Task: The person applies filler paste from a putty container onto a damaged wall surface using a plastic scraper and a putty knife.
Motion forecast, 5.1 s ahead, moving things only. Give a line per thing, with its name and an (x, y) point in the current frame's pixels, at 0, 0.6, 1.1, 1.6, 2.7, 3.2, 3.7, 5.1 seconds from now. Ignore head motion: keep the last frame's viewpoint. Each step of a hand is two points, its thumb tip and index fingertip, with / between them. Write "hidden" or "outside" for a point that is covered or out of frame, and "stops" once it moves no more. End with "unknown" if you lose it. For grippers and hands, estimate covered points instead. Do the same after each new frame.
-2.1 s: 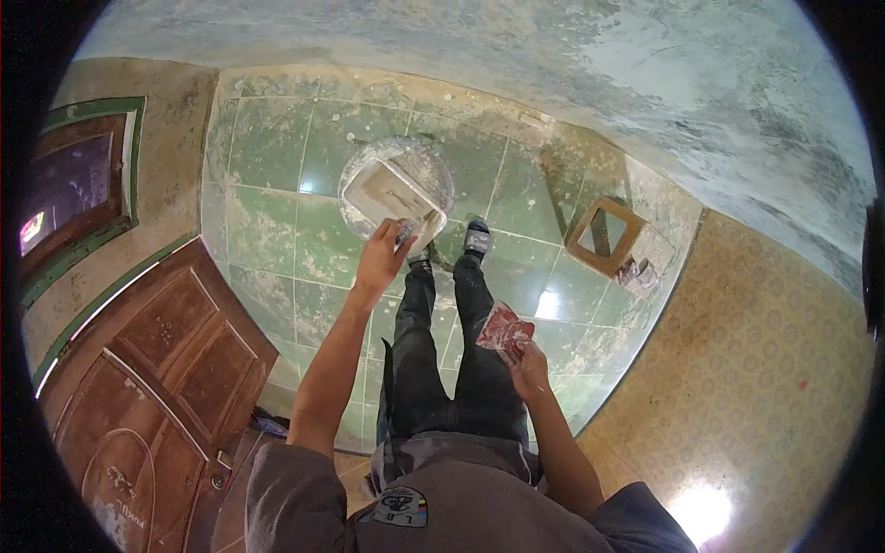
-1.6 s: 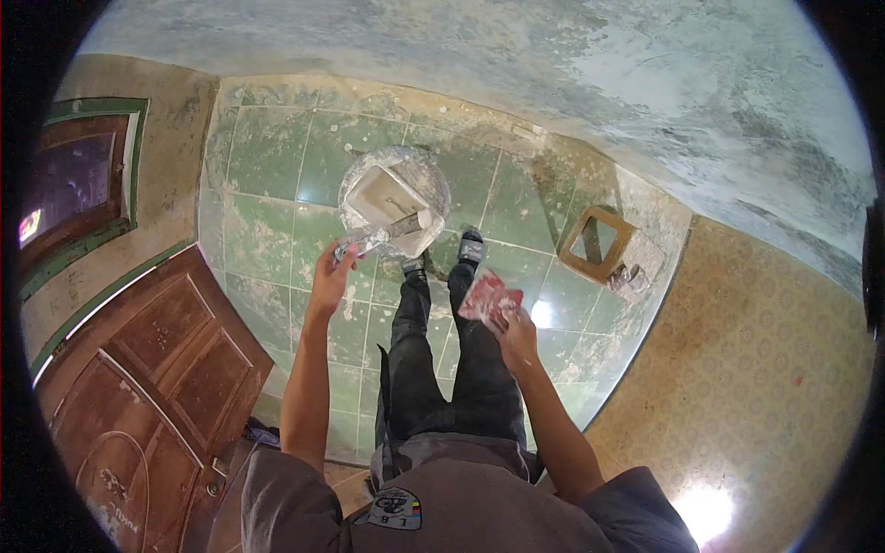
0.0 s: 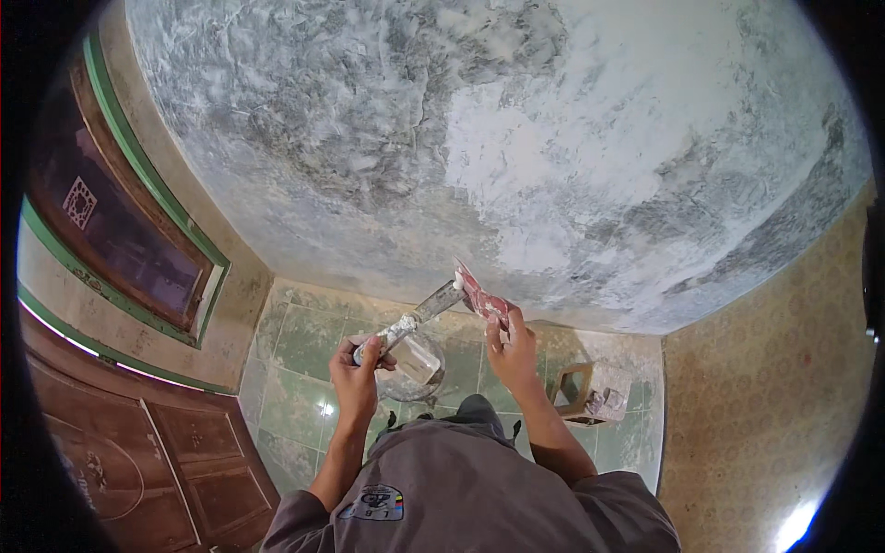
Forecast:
metal putty knife: (409, 322) (400, 310) (423, 325) (533, 299) (592, 277) (597, 269) (604, 218) (607, 213)
red plastic scraper: (478, 296) (466, 319) (519, 307) (596, 284) (663, 273) (670, 268) (706, 178) (688, 157)
left hand: (373, 339)/(377, 340) (372, 342)/(366, 334) (394, 356)/(389, 348) (499, 313)/(497, 315) (575, 292)/(572, 283) (584, 282)/(584, 286) (600, 229)/(588, 228) (602, 216)/(591, 220)
right hand: (493, 321)/(498, 311) (486, 329)/(489, 314) (541, 318)/(536, 307) (603, 307)/(607, 298) (672, 288)/(669, 280) (668, 281)/(669, 275) (689, 196)/(708, 181) (678, 180)/(688, 159)

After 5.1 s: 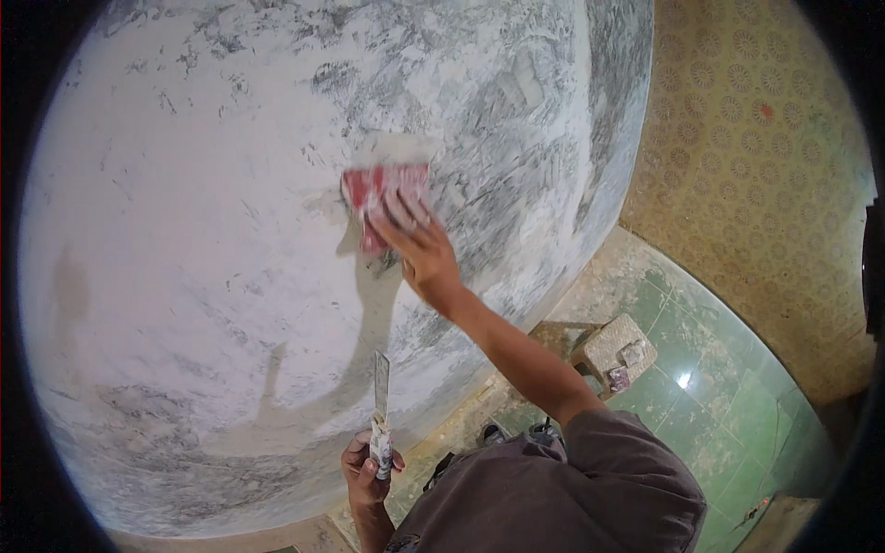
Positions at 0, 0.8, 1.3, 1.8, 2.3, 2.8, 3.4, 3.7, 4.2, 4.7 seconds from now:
metal putty knife: (380, 416) (384, 418) (379, 419) (378, 417) (379, 418) (377, 420) (369, 423) (369, 420) (345, 440) (318, 436)
red plastic scraper: (383, 198) (366, 235) (416, 244) (364, 255) (439, 181) (454, 156) (437, 165) (306, 255) (352, 189) (360, 144)
left hand: (368, 462)/(378, 437) (372, 467)/(381, 438) (368, 467)/(376, 439) (367, 464)/(378, 436) (367, 464)/(379, 436) (367, 465)/(379, 439) (359, 470)/(368, 439) (359, 467)/(369, 439) (335, 474)/(348, 448) (317, 477)/(329, 450)
right hand: (413, 237)/(381, 211) (403, 269)/(376, 238) (440, 270)/(411, 253) (394, 290)/(364, 266) (450, 236)/(440, 203) (464, 215)/(451, 178) (447, 223)/(436, 179) (354, 290)/(318, 265) (379, 248)/(348, 213) (380, 201)/(343, 177)

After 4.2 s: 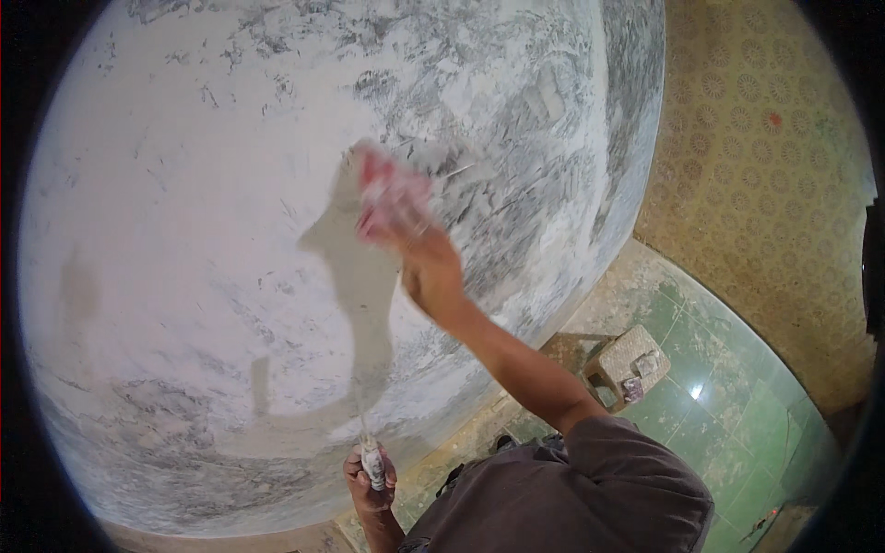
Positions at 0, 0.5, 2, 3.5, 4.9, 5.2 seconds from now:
metal putty knife: (368, 442) (339, 438) (341, 448) (338, 441) (347, 442) (344, 446)
red plastic scraper: (389, 194) (397, 150) (460, 134) (419, 205) (498, 201) (298, 293)
left hand: (356, 476)/(370, 450) (337, 478)/(349, 452) (339, 486)/(348, 456) (337, 483)/(348, 452) (344, 481)/(354, 457) (338, 486)/(357, 459)
right hand: (412, 252)/(386, 216) (415, 206)/(382, 181) (466, 200)/(461, 147) (450, 233)/(417, 220) (484, 226)/(483, 184) (344, 337)/(297, 320)

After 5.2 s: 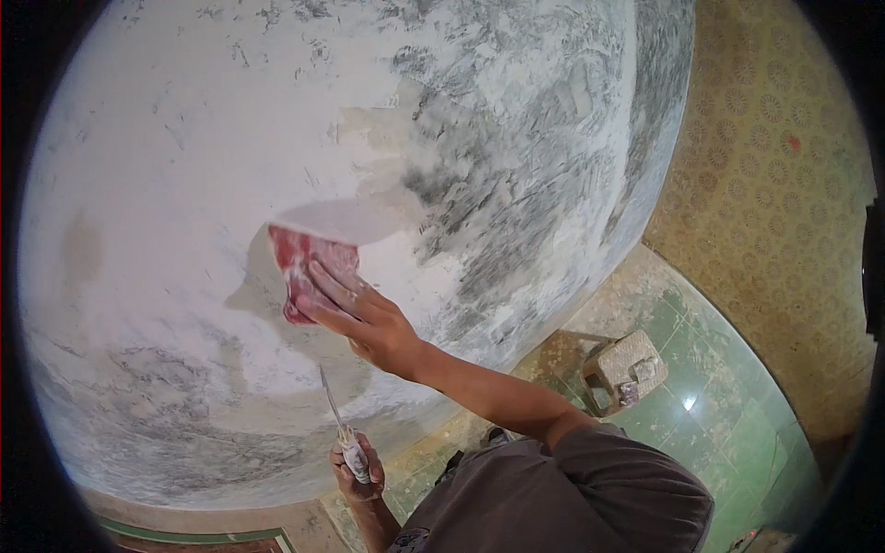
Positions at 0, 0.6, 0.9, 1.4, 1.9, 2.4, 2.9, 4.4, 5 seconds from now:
metal putty knife: (343, 427) (347, 421) stops
red plastic scraper: (312, 267) (483, 134) (444, 197) (365, 176) (432, 168) (450, 155) (442, 154) (410, 201) (431, 230)
right hand: (355, 316)/(309, 295) (488, 182)/(484, 150) (466, 233)/(439, 214) (405, 238)/(379, 192) (456, 211)/(428, 196) (432, 223)/(434, 157) (418, 220)/(415, 173) (442, 247)/(402, 231) (470, 256)/(433, 251)

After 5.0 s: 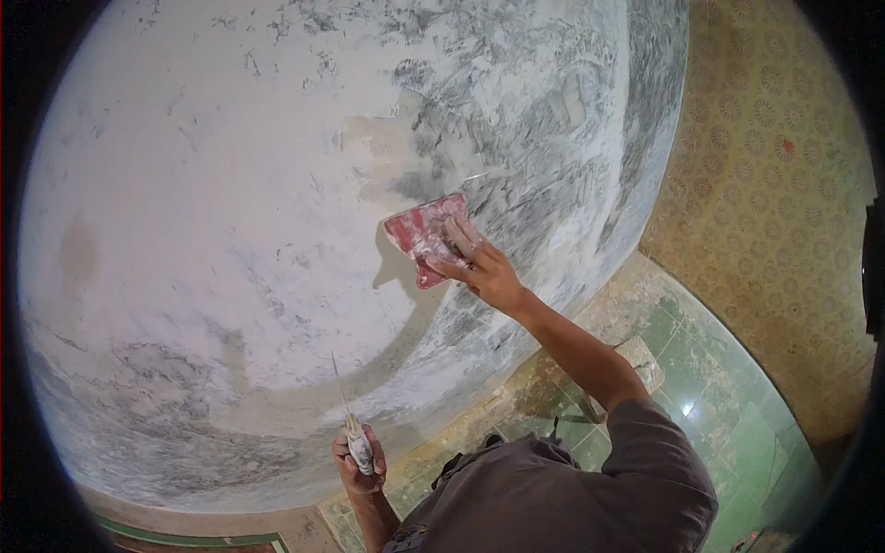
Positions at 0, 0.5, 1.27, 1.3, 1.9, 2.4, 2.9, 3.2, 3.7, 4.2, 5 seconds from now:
metal putty knife: (350, 418) (362, 415) (389, 417) (388, 418) (395, 435) (390, 430) (387, 430) (382, 433) (393, 441) (439, 404) (449, 448)
red plastic scraper: (430, 235) (464, 193) (475, 171) (481, 178) (373, 232) (356, 224) (463, 199) (326, 291) (470, 300) (512, 305) (407, 296)
left hand: (342, 459)/(361, 430) (356, 458)/(372, 431) (381, 460)/(393, 433) (382, 462)/(394, 434) (387, 474)/(400, 442) (380, 469)/(395, 436) (379, 472)/(394, 441) (379, 477)/(392, 445) (390, 485)/(402, 453) (432, 445)/(436, 432) (447, 477)/(453, 472)
right hand: (467, 261)/(431, 255) (494, 217)/(461, 207) (507, 207)/(473, 188) (510, 209)/(478, 191) (418, 264)/(394, 233) (393, 281)/(369, 251) (454, 245)/(460, 210) (386, 324)/(356, 309) (492, 328)/(480, 312) (522, 323)/(516, 315) (442, 304)/(417, 298)

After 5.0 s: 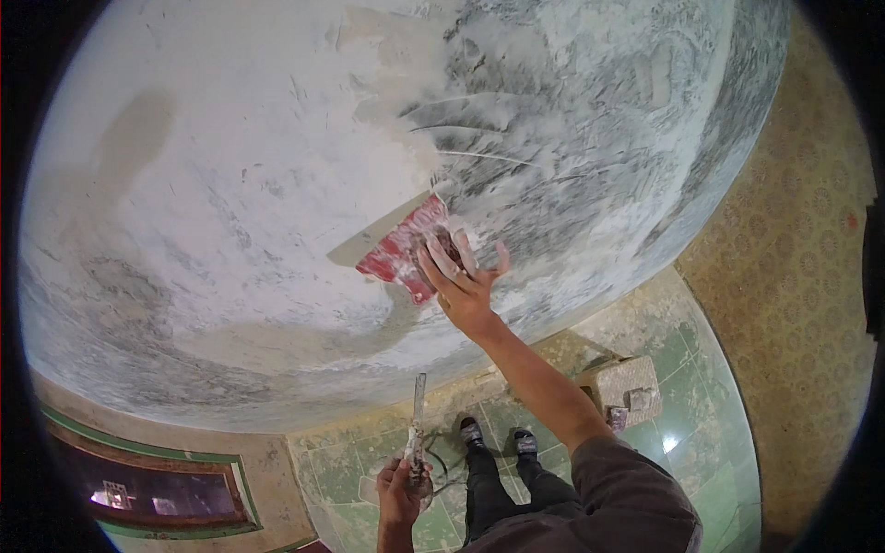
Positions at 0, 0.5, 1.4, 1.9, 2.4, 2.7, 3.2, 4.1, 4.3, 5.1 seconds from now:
metal putty knife: (416, 430) (412, 435) (412, 429) (407, 426) (383, 408) (388, 385) (377, 391) (402, 391) (412, 410) (437, 418)
red plastic scraper: (409, 252) (411, 268) (433, 263) (435, 229) (424, 175) (381, 107) (449, 220) outside outside outside
left hand: (404, 462)/(412, 457) (399, 466)/(408, 460) (400, 463)/(407, 454) (393, 462)/(401, 452) (367, 441)/(377, 434) (366, 417)/(378, 408) (352, 418)/(369, 412) (390, 431)/(398, 419) (409, 447)/(415, 439) (434, 458)/(435, 443)
right hand: (448, 270)/(420, 257) (448, 285)/(422, 271) (477, 287)/(447, 265) (466, 265)/(442, 237) (461, 225)/(434, 177) (431, 171)/(399, 121) (484, 259)/(453, 223) outside outside outside

